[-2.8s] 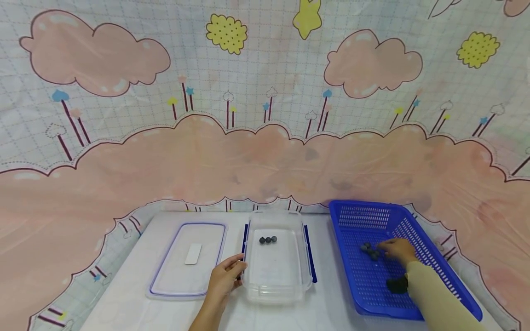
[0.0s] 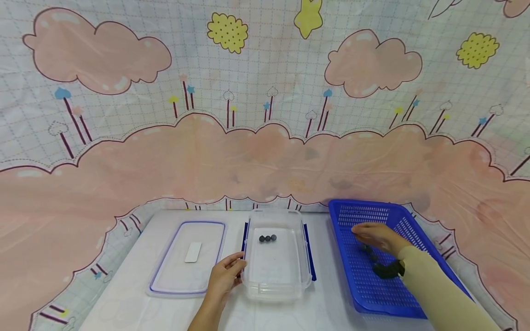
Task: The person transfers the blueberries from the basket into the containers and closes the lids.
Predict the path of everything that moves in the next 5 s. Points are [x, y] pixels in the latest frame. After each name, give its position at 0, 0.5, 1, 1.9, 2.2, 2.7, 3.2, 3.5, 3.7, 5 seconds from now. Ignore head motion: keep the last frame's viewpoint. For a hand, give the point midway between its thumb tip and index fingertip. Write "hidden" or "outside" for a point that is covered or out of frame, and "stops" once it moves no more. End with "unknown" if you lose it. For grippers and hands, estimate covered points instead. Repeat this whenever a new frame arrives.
dark blueberry: [354, 232] [342, 222] [328, 216] [293, 224] [285, 223] [278, 227] [275, 239] [277, 242] stops
right hand: [347, 231] [338, 221] [324, 216] [288, 221] [280, 222] [272, 227] [269, 237] [271, 241] [271, 243] [317, 204]

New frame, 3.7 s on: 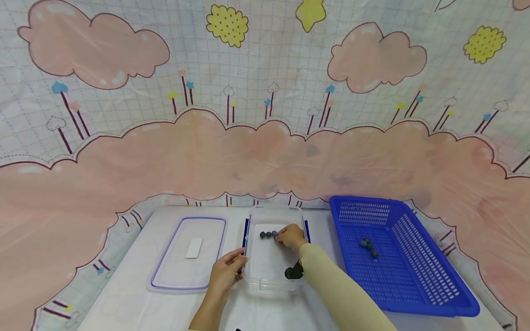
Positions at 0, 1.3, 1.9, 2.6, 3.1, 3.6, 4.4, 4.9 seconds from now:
dark blueberry: [367, 240] [367, 240] [367, 240] [366, 239] [366, 238] [366, 234] [352, 226] [349, 229]
right hand: [272, 238] [318, 200] [365, 222] [362, 238] [362, 238] [362, 233] [345, 227] [341, 230]

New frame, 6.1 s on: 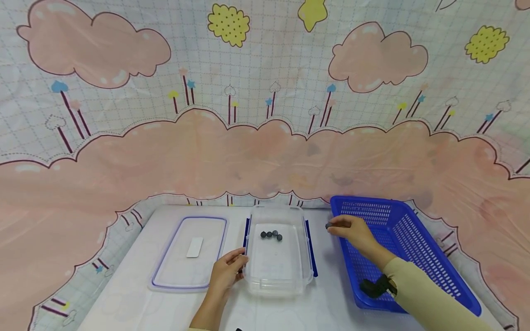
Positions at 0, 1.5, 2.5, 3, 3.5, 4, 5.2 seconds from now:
dark blueberry: [328, 226] [284, 223] [267, 230] [266, 235] [265, 237] [257, 239] [257, 239]
right hand: [322, 226] [278, 223] [263, 229] [261, 234] [260, 238] [260, 236] [366, 231]

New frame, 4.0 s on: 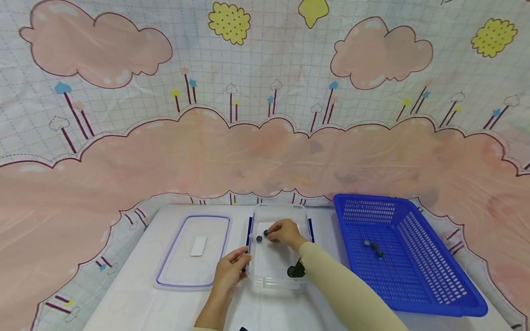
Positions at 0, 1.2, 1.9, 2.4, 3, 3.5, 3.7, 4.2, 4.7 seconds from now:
dark blueberry: [373, 246] [373, 246] [374, 245] [375, 244] [376, 237] [373, 232] [370, 231] [364, 227] [356, 223]
right hand: [263, 235] [370, 230] [369, 244] [369, 243] [371, 236] [368, 232] [366, 231] [357, 226] [350, 222]

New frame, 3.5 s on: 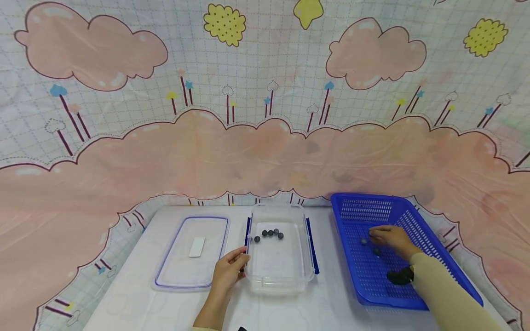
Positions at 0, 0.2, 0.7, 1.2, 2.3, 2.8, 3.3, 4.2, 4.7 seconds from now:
dark blueberry: [370, 233] [368, 232] [361, 228] [353, 225] [331, 218] [313, 216] [297, 218] [284, 214] [275, 224]
right hand: [366, 233] [364, 232] [355, 227] [347, 223] [325, 218] [308, 216] [293, 217] [279, 214] [270, 224]

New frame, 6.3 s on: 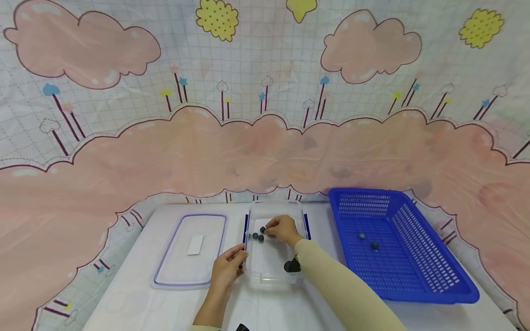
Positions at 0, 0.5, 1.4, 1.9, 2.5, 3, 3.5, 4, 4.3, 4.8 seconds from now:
dark blueberry: [374, 246] [374, 246] [374, 246] [374, 244] [372, 242] [367, 238] [358, 234] [348, 229] [343, 227] [329, 221]
right hand: [261, 229] [315, 203] [370, 243] [368, 244] [366, 243] [361, 239] [352, 235] [342, 230] [337, 229] [323, 223]

